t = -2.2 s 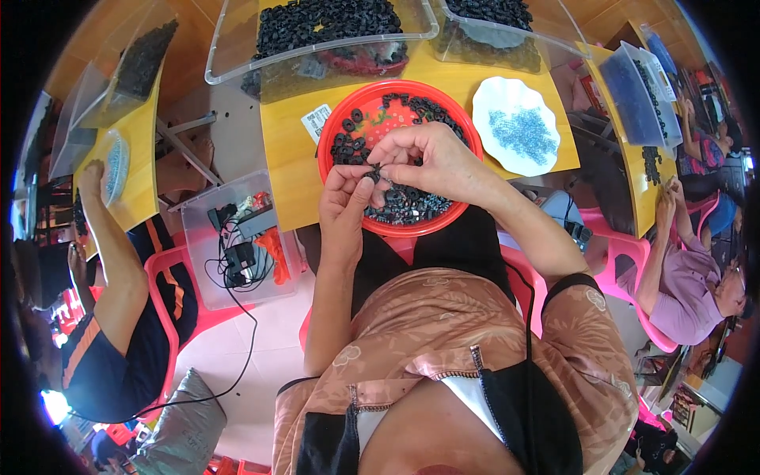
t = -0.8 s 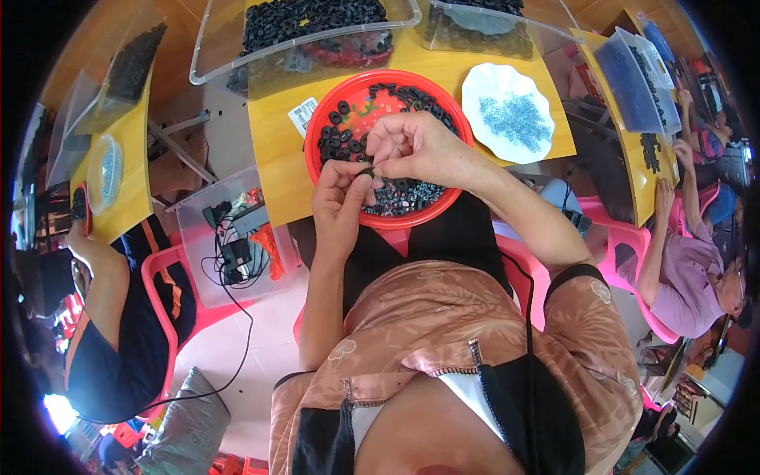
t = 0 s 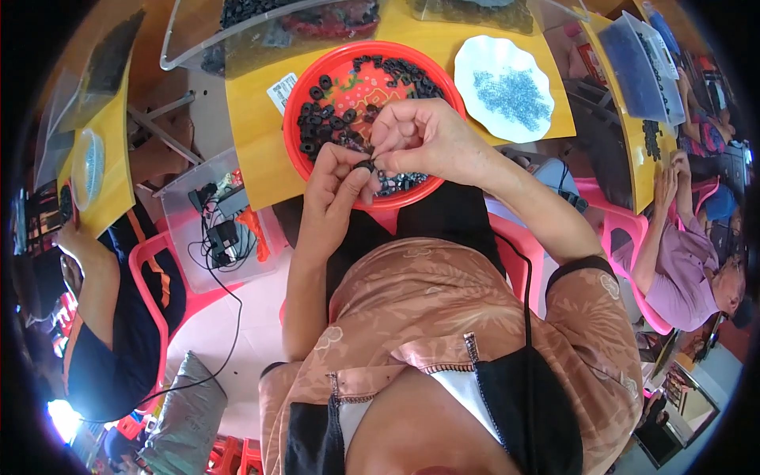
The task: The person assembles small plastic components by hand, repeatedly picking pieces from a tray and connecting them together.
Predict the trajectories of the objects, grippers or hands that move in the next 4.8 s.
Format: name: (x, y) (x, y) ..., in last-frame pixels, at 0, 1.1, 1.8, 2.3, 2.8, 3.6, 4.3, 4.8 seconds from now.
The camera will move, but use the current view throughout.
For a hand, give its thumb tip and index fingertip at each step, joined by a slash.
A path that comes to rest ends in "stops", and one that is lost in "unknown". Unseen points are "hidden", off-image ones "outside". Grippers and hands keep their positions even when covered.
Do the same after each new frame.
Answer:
black oval plastic housing: (365, 166) (376, 253) (385, 274) (377, 269) hidden hidden hidden hidden
black oval plastic housing: hidden hidden hidden hidden hidden (388, 129) (353, 134) (325, 139)
left hand: (363, 171)/(364, 164) (372, 255)/(373, 248) (381, 276)/(382, 260) (378, 272)/(379, 250) (339, 328)/(328, 306) outside (354, 150)/(362, 138) (315, 144)/(318, 129)
right hand: (384, 167)/(380, 151) (389, 252)/(386, 242) (397, 270)/(392, 262) (388, 274)/(391, 272) (437, 49)/(424, 57) (384, 142)/(387, 127) (377, 158)/(353, 136) (394, 108)/(395, 102)

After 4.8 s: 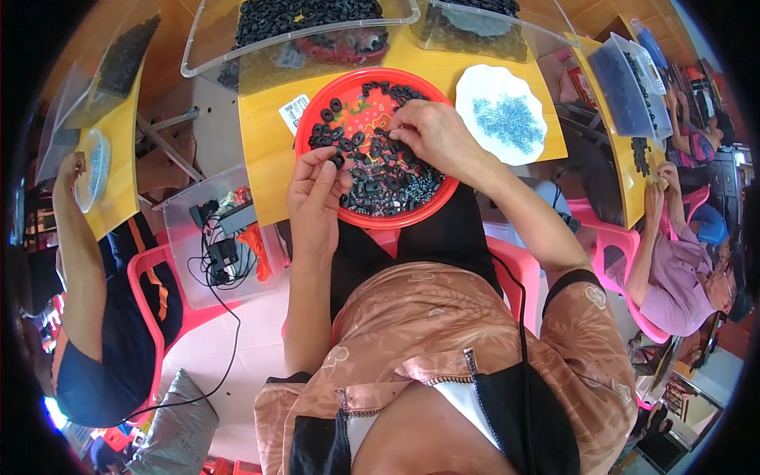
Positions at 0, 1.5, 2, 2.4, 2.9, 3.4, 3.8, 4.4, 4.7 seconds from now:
black oval plastic housing: (336, 162) (343, 164) (346, 168) (351, 170) (323, 170) (326, 170) stops
left hand: (326, 165)/(329, 151) (334, 166)/(334, 156) (342, 168)/(342, 160) (348, 171)/(347, 164) (313, 174)/(324, 160) stops
right hand: (399, 134)/(400, 129) (366, 162)/(365, 162) (365, 166)/(361, 161) (364, 173)/(359, 162) (380, 141)/(379, 141) (406, 136)/(408, 131) (374, 141)/(381, 136) (373, 142)/(378, 135) (387, 131)/(391, 126)

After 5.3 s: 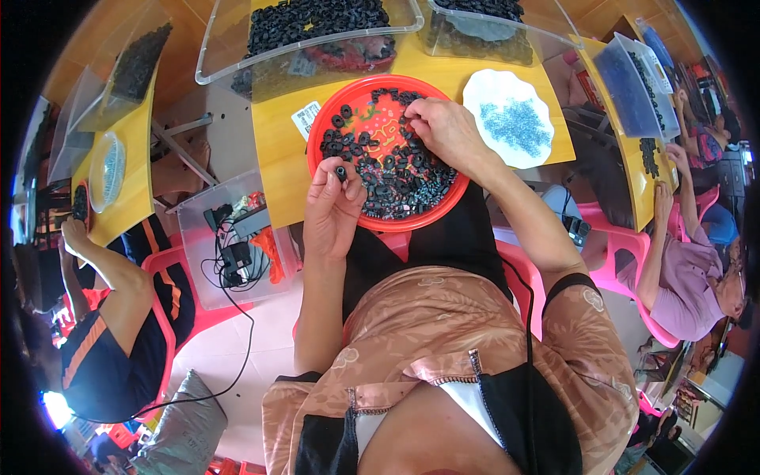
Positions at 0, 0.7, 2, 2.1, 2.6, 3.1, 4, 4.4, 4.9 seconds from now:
black oval plastic housing: (341, 173) (342, 174) (363, 178) (365, 177) (366, 174) (376, 179) stops
left hand: (330, 178)/(336, 161) (330, 176)/(337, 163) (354, 174)/(357, 166) (355, 173)/(355, 162) (360, 177)/(357, 159) (377, 181)/(373, 174) stops
right hand: (418, 123)/(415, 114) (402, 127)/(403, 118) (379, 175)/(380, 165) (381, 171)/(385, 165) (382, 172)/(389, 171) (386, 172)/(389, 174) stops

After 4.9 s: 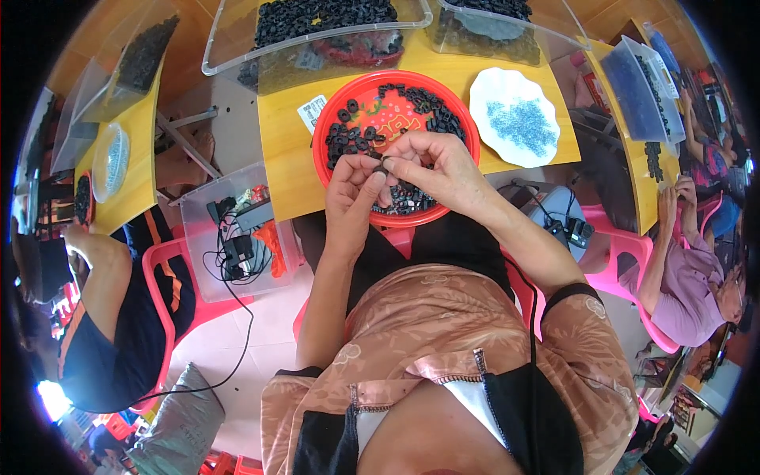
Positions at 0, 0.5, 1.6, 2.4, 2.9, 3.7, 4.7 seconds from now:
black oval plastic housing: (380, 171) (379, 171) (394, 179) (394, 265) (398, 275) (402, 280) (408, 287)
small black plastic insert: (384, 162) (384, 162) (398, 173) (400, 263) (405, 274) (408, 279) hidden
left hand: (380, 175)/(376, 164) (378, 175)/(375, 166) (391, 185)/(390, 170) (394, 270)/(392, 265) (396, 279)/(397, 274) (399, 282)/(400, 279) (405, 288)/(405, 286)
right hand: (394, 163)/(392, 168) (394, 166)/(394, 171) (407, 181)/(406, 183) (414, 267)/(412, 263) (415, 282)/(419, 281) (415, 278)/(416, 277) (419, 288)/(420, 288)

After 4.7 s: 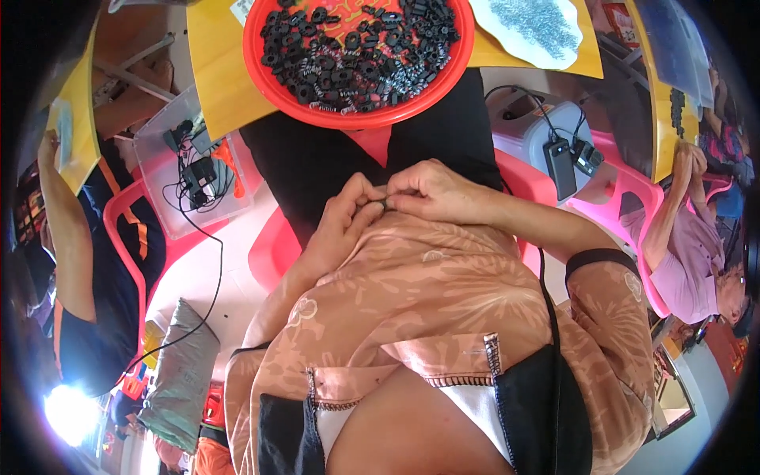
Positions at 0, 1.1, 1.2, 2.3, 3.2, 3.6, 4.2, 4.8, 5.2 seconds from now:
red round plastic tray: (359, 45) (359, 45) (359, 45) (359, 45) (359, 45) (355, 32) (347, 27) (335, 34) (332, 37)
black oval plastic housing: (381, 203) (360, 190) (362, 190) hidden hidden hidden hidden hidden hidden
left hand: (378, 204)/(377, 202) (356, 195)/(354, 174) (355, 196)/(352, 174) outside outside outside/(246, 455) (239, 112)/(225, 112) (251, 101)/(248, 95) (246, 103)/(244, 96)
right hand: (394, 205)/(396, 204) (381, 199)/(385, 199) (384, 200)/(388, 201) (383, 129)/(381, 133) (378, 128)/(377, 124) (402, 113)/(407, 88) (422, 84)/(432, 68) (428, 62)/(432, 31) (341, 25)/(347, 18)

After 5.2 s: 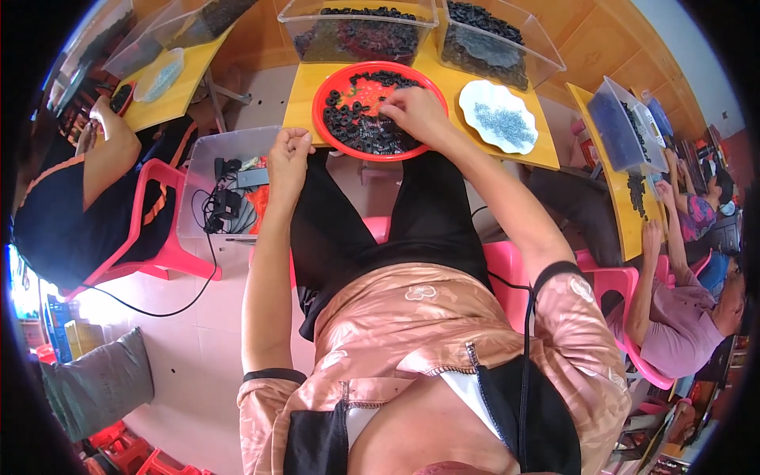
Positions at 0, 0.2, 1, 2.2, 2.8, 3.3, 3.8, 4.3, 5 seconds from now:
black oval plastic housing: hidden hidden (329, 101) (298, 146) (302, 145) (306, 135) (339, 130) (359, 139) (349, 138)
small metal spring: hidden hidden hidden hidden hidden hidden (374, 115) (375, 134) (370, 140)
left hand: (309, 135)/(307, 133) (308, 133)/(306, 131) (308, 121)/(326, 113) (293, 127)/(298, 122) (298, 131)/(300, 120) (306, 133)/(309, 114) (334, 129)/(343, 113) (362, 146)/(365, 124) (342, 137)/(348, 126)
right hand: (383, 110)/(387, 109) (353, 106)/(357, 99) (340, 107)/(335, 87) (378, 106)/(380, 103) (383, 113)/(383, 110) (379, 135)/(379, 129) (383, 122)/(383, 120) (390, 136)/(381, 127) (383, 141)/(377, 125)

